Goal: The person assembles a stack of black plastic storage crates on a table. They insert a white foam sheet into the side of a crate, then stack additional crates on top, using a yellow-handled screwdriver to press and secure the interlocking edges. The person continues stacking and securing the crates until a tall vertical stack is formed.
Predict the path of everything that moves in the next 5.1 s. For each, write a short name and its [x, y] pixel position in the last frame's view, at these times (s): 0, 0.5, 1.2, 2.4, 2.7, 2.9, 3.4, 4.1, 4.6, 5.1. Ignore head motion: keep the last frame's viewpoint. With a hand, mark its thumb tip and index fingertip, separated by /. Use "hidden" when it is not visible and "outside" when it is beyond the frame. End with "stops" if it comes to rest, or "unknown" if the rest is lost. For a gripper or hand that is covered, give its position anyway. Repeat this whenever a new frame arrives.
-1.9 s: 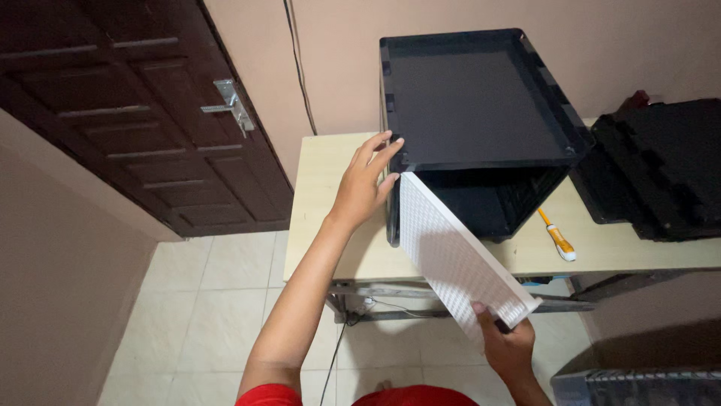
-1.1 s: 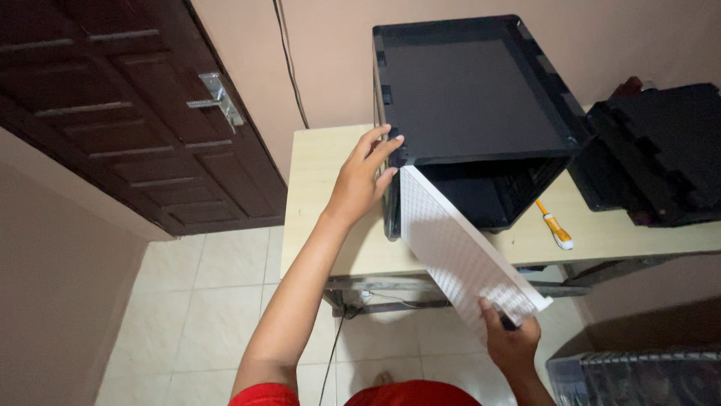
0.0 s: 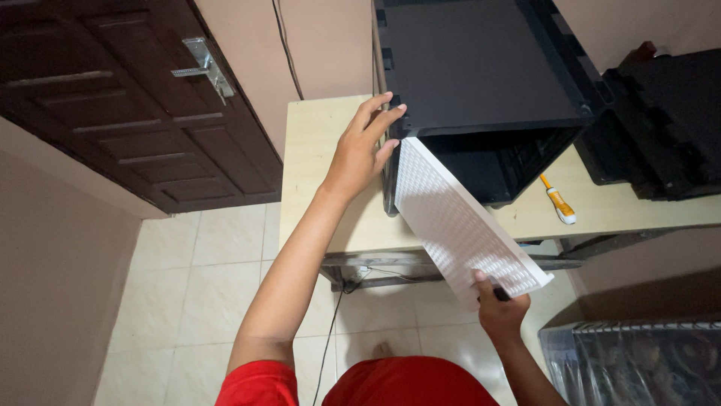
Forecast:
white woven-pattern door panel: [464, 226] [438, 232] [403, 234] [377, 230] [376, 229] [376, 228] [376, 227] [387, 230] stops
left hand: [397, 146]/[403, 109] [396, 146]/[403, 109] [416, 275]/[383, 213] [362, 302]/[356, 278] [359, 300]/[354, 279] [360, 298]/[354, 277] [359, 301]/[354, 274] [394, 343]/[375, 221] [419, 344]/[375, 219] [416, 190]/[407, 104]
right hand: [479, 274]/[485, 271] [445, 290]/[451, 282] [377, 321]/[398, 288] [401, 205]/[404, 205] stops

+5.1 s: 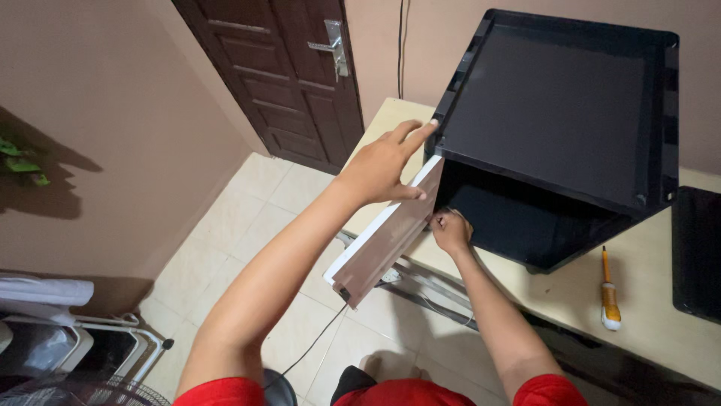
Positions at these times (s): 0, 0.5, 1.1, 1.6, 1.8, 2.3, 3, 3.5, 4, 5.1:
white woven-pattern door panel: [389, 235] [384, 236] [389, 239] [400, 238] [400, 238] [422, 256] [492, 258] [497, 238] [497, 251] [408, 249]
left hand: [418, 201]/[435, 121] [425, 202]/[434, 130] [423, 190]/[435, 132] [413, 167]/[439, 136] [411, 159]/[439, 137] [415, 164]/[440, 144] [422, 167]/[437, 147] [419, 165]/[433, 145] [422, 165]/[434, 144] [389, 242]/[404, 213]
right hand: [432, 220]/[434, 221] [427, 221]/[432, 222] [434, 224]/[437, 226] [442, 215]/[446, 209] [423, 233]/[432, 215] [377, 328]/[398, 303] [570, 306]/[587, 296] [594, 265]/[616, 259] [541, 309]/[584, 297] [347, 311]/[368, 305]

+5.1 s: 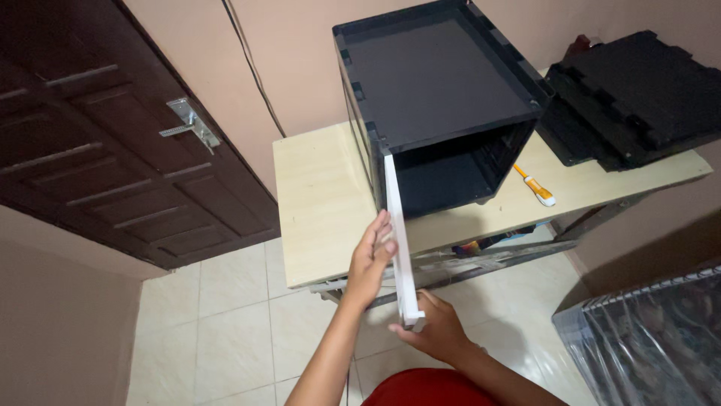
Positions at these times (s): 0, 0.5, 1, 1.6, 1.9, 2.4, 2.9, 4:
white woven-pattern door panel: [400, 242] [449, 225] [456, 198] [459, 201] [450, 220] [432, 239] [444, 230] [420, 178]
left hand: [393, 242]/[383, 213] [391, 244]/[384, 222] [402, 243]/[383, 223] [410, 248]/[380, 219] [405, 232]/[383, 195] [408, 215]/[413, 175] [420, 215]/[418, 175] [503, 158]/[510, 118]
right hand: [393, 327]/[407, 309] [479, 278]/[486, 279] [499, 225]/[511, 225] [507, 242]/[521, 240] [492, 280]/[505, 276] [446, 320]/[457, 311] [478, 290]/[480, 281] [482, 211]/[482, 207]

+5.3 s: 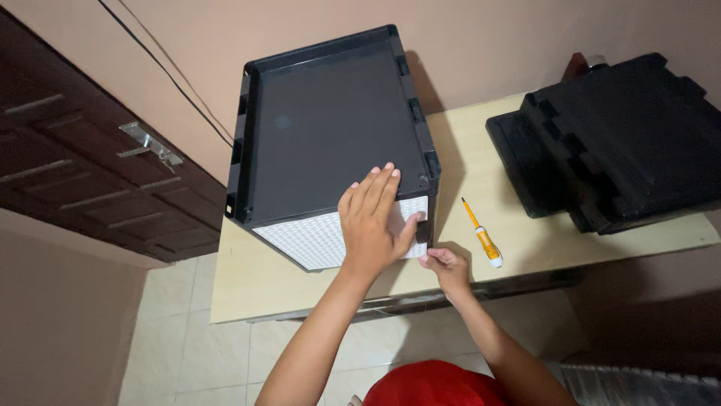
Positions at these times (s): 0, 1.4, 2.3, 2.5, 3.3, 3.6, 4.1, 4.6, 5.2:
black plastic storage crate: [335, 149] [335, 149] [350, 161] [357, 155] [340, 156] [340, 156] [332, 161] [329, 163] [339, 173]
white woven-pattern door panel: [336, 235] [344, 236] [343, 241] [357, 233] [352, 227] [352, 227] [347, 233] [304, 235] [285, 235]
left hand: [416, 213]/[395, 172] [303, 225]/[223, 226] [241, 219]/[247, 191] [269, 239]/[272, 215] [317, 262]/[276, 257] [358, 227]/[319, 248] [352, 187]/[296, 226] [293, 194]/[248, 206] [253, 193]/[241, 173]
right hand: [426, 257]/[427, 252] [437, 202]/[452, 177] [479, 176]/[456, 160] [472, 204]/[454, 193] [515, 222]/[493, 213] [505, 156]/[495, 146] [400, 107]/[398, 110] [379, 154]/[392, 153] [375, 187]/[399, 183]

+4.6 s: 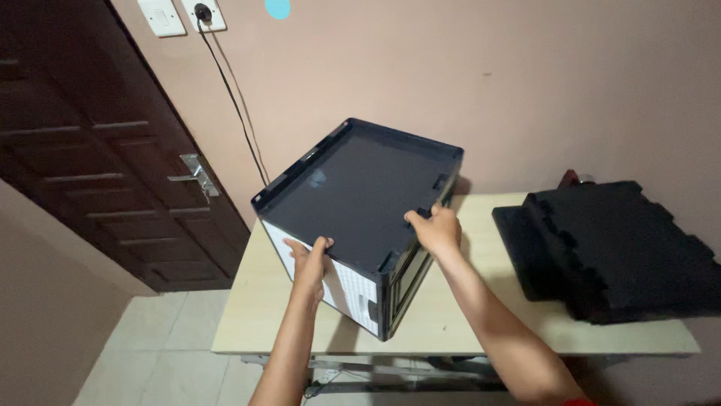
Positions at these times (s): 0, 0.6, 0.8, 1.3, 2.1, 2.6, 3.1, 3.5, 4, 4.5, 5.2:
black plastic storage crate: [360, 220] [367, 230] [366, 229] [376, 225] [376, 217] [368, 223] stops
white woven-pattern door panel: [327, 280] [309, 277] [303, 272] [286, 224] hidden hidden hidden hidden hidden hidden hidden
black plastic side panel with tabs: [622, 242] [622, 242] [622, 242] [622, 242] [622, 242] [622, 242] [647, 252] [668, 255] [652, 204] [525, 224] [433, 248]
left hand: [330, 239]/[284, 244] [298, 231]/[286, 215] [298, 246]/[289, 237] [288, 260]/[294, 242] [267, 245]/[291, 237] [274, 284]/[287, 269] [337, 341]/[325, 343] [353, 352]/[343, 351] [441, 340]/[429, 316] [352, 265]/[350, 237] [265, 302]/[268, 282]
right hand: [410, 218]/[419, 220] [406, 243]/[424, 244] [472, 201]/[502, 197] [470, 207]/[485, 207] [460, 236]/[478, 234] [548, 283]/[564, 283] [652, 305]/[653, 321] [670, 303]/[673, 302] [687, 331]/[688, 301] [593, 345]/[590, 313] [507, 364]/[511, 319]

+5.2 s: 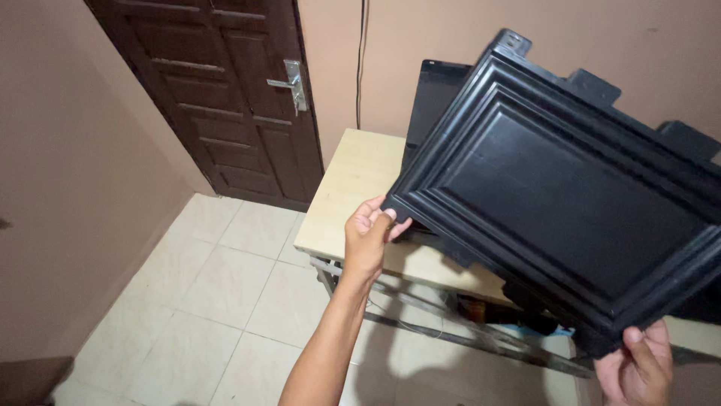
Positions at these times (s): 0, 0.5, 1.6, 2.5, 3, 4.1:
black plastic side panel with tabs: [569, 203] [487, 198] [454, 200] [459, 258] [520, 269] [528, 288]
left hand: [390, 211]/[393, 194] [356, 199]/[365, 198] [347, 215]/[352, 211] [359, 249]/[362, 243] [362, 192]/[376, 178] [403, 188]/[406, 171]
right hand: [622, 326]/[633, 288] [625, 294]/[601, 264] [594, 300]/[590, 258] [616, 217]/[607, 216] [690, 293]/[675, 279] outside/[713, 330]

